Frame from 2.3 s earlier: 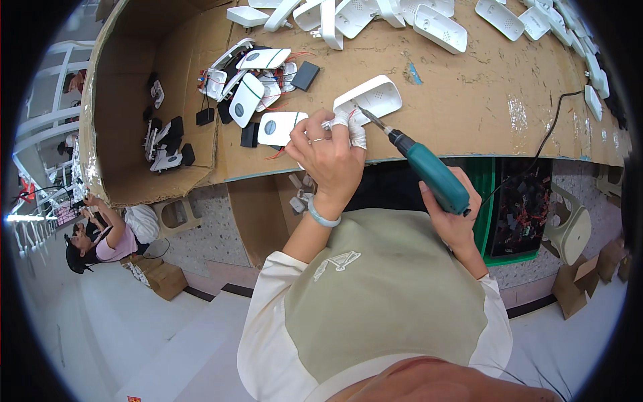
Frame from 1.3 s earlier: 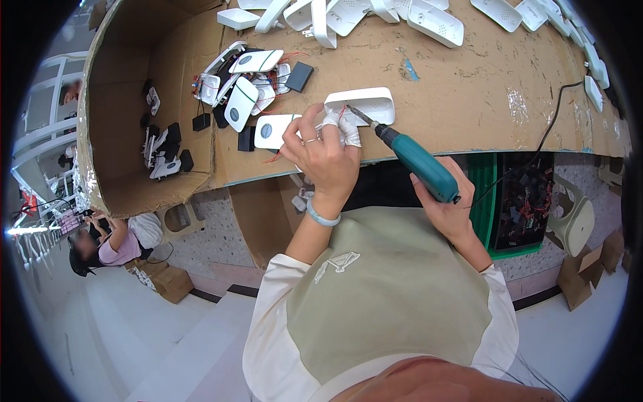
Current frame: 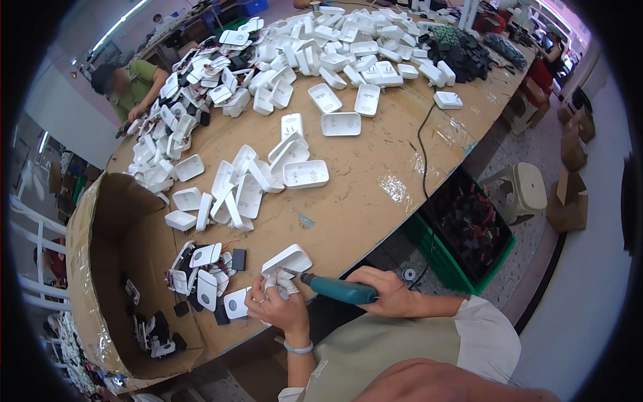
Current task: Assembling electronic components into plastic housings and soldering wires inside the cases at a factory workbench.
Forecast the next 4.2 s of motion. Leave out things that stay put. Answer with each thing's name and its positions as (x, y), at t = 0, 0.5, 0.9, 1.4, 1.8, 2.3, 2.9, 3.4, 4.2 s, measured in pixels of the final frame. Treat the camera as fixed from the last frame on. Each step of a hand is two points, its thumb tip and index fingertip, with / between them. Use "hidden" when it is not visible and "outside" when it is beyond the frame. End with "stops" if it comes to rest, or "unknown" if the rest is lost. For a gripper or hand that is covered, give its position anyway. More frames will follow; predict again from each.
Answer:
teal soldering gun: (340, 289) (363, 286) (362, 284) (355, 284) (349, 283) (347, 285) (367, 285) (371, 283) (354, 282)
right hand: (354, 299)/(348, 283) (363, 296)/(364, 284) (363, 295)/(362, 282) unknown

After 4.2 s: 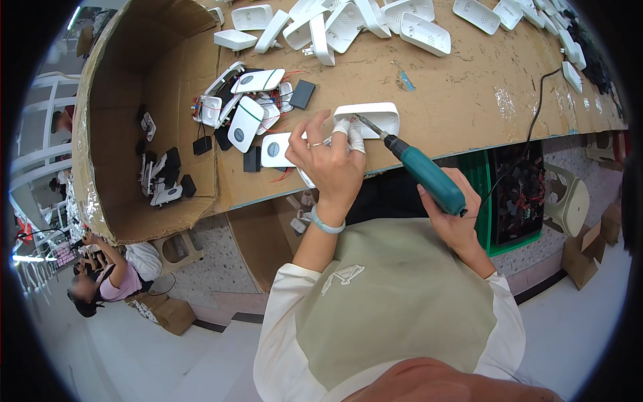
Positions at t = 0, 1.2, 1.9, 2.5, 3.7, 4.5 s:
teal soldering gun: (429, 177) (421, 174) (446, 186) (505, 179) (452, 176) (501, 169)
white plastic housing: (367, 121) (367, 120) (368, 120) (340, 198) hidden hidden
white plastic housing: (320, 38) (320, 38) (320, 38) (320, 38) (320, 38) (324, 58)
white cover with wired circuit board: (308, 177) (308, 177) (308, 177) (304, 217) hidden hidden
left hand: (349, 135)/(342, 124) (346, 139)/(343, 130) (350, 130)/(345, 124) (323, 199)/(317, 200) (293, 241)/(286, 236) (318, 78)/(323, 55)
right hand: (424, 189)/(431, 175) (425, 188)/(429, 175) (436, 196)/(444, 186) (476, 186)/(486, 170) (439, 187)/(452, 175) (476, 174)/(486, 163)

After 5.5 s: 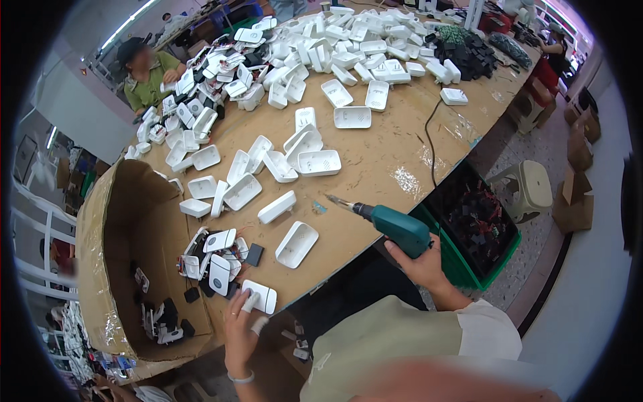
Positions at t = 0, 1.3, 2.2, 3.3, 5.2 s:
teal soldering gun: (398, 227) (408, 226) (404, 233) (364, 258) (370, 263)
white cover with wired circuit board: (259, 296) (264, 278) (287, 296) hidden hidden
left hand: (266, 318)/(254, 295) (272, 295)/(261, 292) (276, 284)/(267, 276) (296, 270)/(289, 263) (297, 273)/(289, 269)
right hand: (389, 243)/(394, 233) (393, 245)/(393, 233) (389, 253)/(392, 239) (367, 267)/(364, 255) (373, 273)/(375, 260)

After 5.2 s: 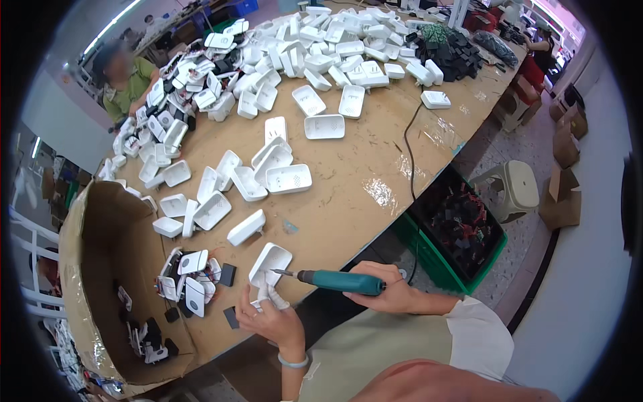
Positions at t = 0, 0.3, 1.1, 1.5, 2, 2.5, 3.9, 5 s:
teal soldering gun: (344, 281) (348, 274) (352, 269) (337, 271) (334, 268) (330, 268) (389, 244) (403, 227)
white plastic housing: (270, 265) (269, 261) (271, 254) (273, 257) (273, 255) (273, 255) (286, 310) hidden
white cover with wired circuit board: hidden (252, 314) (252, 314) (252, 314) (252, 314) (252, 314) (280, 337) hidden
left hand: (269, 290)/(261, 286) (266, 292)/(258, 283) (266, 275)/(257, 272) (266, 279)/(260, 276) (267, 277)/(262, 277) (266, 274)/(260, 274) (278, 319)/(270, 324) (259, 237)/(256, 226)
right hand: (347, 291)/(348, 278) (349, 287)/(350, 274) (351, 282)/(353, 270) (338, 281)/(336, 270) (337, 277)/(333, 265) (338, 276)/(334, 267) (372, 268)/(374, 250) (381, 249)/(383, 228)

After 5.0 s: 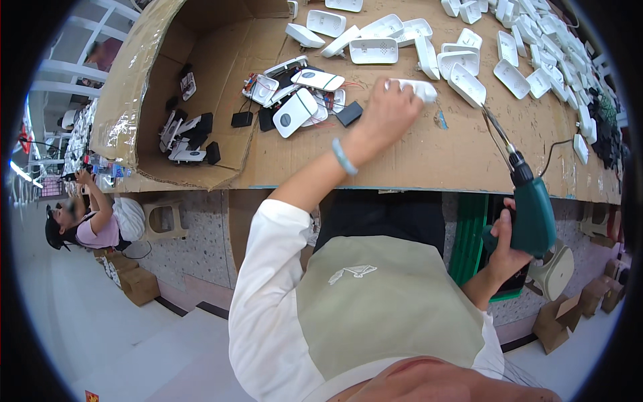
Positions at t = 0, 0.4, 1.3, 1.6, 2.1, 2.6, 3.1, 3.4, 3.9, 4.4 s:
teal soldering gun: (532, 211) (523, 205) (484, 208) (480, 200) (457, 183) (455, 182) (456, 181) (460, 182) (470, 191) (473, 194)
white plastic housing: (412, 90) (400, 126) stops
white cover with wired circuit board: (294, 113) (294, 113) (376, 178) (396, 165) (359, 172) stops
left hand: (407, 111)/(413, 100) (367, 146)/(362, 124) (385, 145)/(377, 133) (401, 143)/(396, 137) (393, 138)/(391, 130) (394, 137)/(391, 130) (394, 138)/(390, 129) (394, 138)/(390, 130) (393, 140)/(393, 131) (393, 136)/(395, 126)
right hand: (504, 210)/(517, 198) (498, 204)/(511, 193) (464, 215)/(475, 199) (463, 205)/(471, 197) (450, 192)/(458, 187) (448, 191)/(458, 188) (450, 191)/(459, 189) (450, 191)/(459, 188) (457, 200)/(465, 194) (458, 201)/(467, 198)

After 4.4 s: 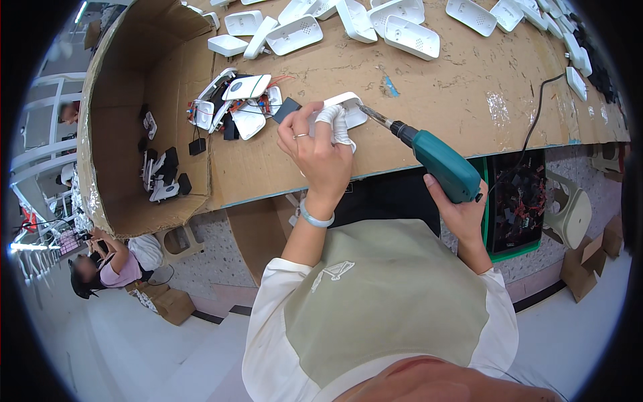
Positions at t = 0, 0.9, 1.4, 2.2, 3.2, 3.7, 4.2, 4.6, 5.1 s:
teal soldering gun: (444, 164) (431, 160) (422, 155) (420, 155) (429, 159) (420, 154) (443, 169) (464, 184) (455, 181)
left hand: (335, 122)/(332, 111) (338, 122)/(332, 114) (336, 126)/(332, 124) (337, 119)/(332, 112) (335, 128)/(332, 121) (335, 128)/(333, 122) (335, 128)/(333, 123) (334, 126)/(331, 120) (332, 130)/(324, 118)
right hand: (427, 176)/(438, 170) (418, 173)/(427, 166) (412, 167)/(422, 161) (414, 167)/(425, 163) (417, 171)/(425, 166) (412, 169)/(422, 164) (425, 180)/(434, 174) (436, 191)/(444, 182) (432, 190)/(445, 183)

